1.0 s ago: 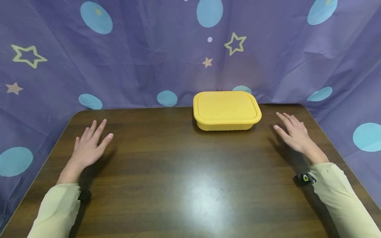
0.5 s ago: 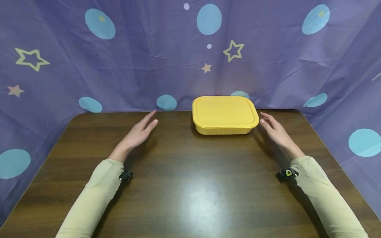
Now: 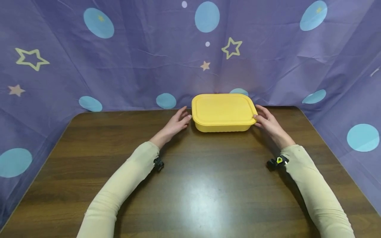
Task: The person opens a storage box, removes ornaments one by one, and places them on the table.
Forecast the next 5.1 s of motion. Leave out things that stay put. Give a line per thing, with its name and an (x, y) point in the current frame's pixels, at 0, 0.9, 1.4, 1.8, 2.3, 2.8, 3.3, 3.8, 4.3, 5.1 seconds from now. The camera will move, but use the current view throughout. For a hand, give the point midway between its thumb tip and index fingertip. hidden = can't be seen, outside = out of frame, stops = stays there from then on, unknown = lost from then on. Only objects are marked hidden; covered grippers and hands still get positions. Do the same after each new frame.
yellow plastic lid: (224, 109) (225, 109) (223, 105) (216, 107) (196, 112) (177, 119) (161, 120) (152, 121) (147, 127) (151, 126)
left hand: (184, 111) (192, 111) (188, 109) (178, 111) (158, 117) (138, 124) (124, 125) (113, 126) (108, 129) (115, 126)
right hand: (251, 110) (250, 109) (249, 107) (244, 108) (227, 111) (206, 122) (190, 122) (179, 125) (173, 130) (175, 129)

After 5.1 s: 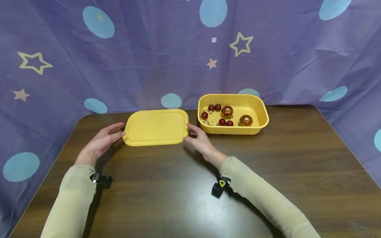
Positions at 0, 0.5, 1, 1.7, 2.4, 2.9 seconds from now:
left hand: (120, 128) (130, 122) (152, 124) (180, 116) (206, 113) (204, 111)
right hand: (181, 132) (189, 137) (219, 125) (241, 117) (241, 111) (236, 115)

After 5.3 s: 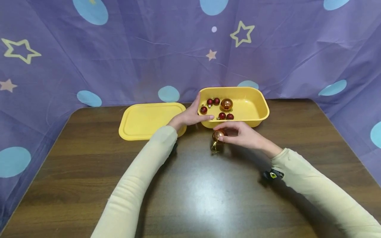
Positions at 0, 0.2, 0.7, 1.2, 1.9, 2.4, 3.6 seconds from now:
large copper ornament: (218, 136) (212, 140) (200, 146) (195, 149) (193, 152) stops
right hand: (212, 134) (206, 139) (193, 146) (188, 147) (205, 135) (220, 115) (223, 103)

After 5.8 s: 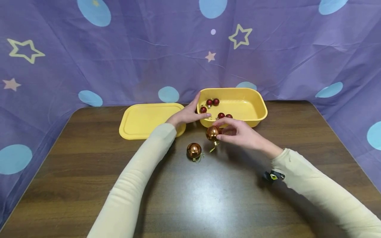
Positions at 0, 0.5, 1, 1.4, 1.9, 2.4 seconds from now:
large copper ornament: (213, 134) (210, 144) (209, 148) (209, 147) (208, 147) (203, 149)
right hand: (210, 132) (207, 142) (207, 147) (206, 146) (207, 145) (211, 137)

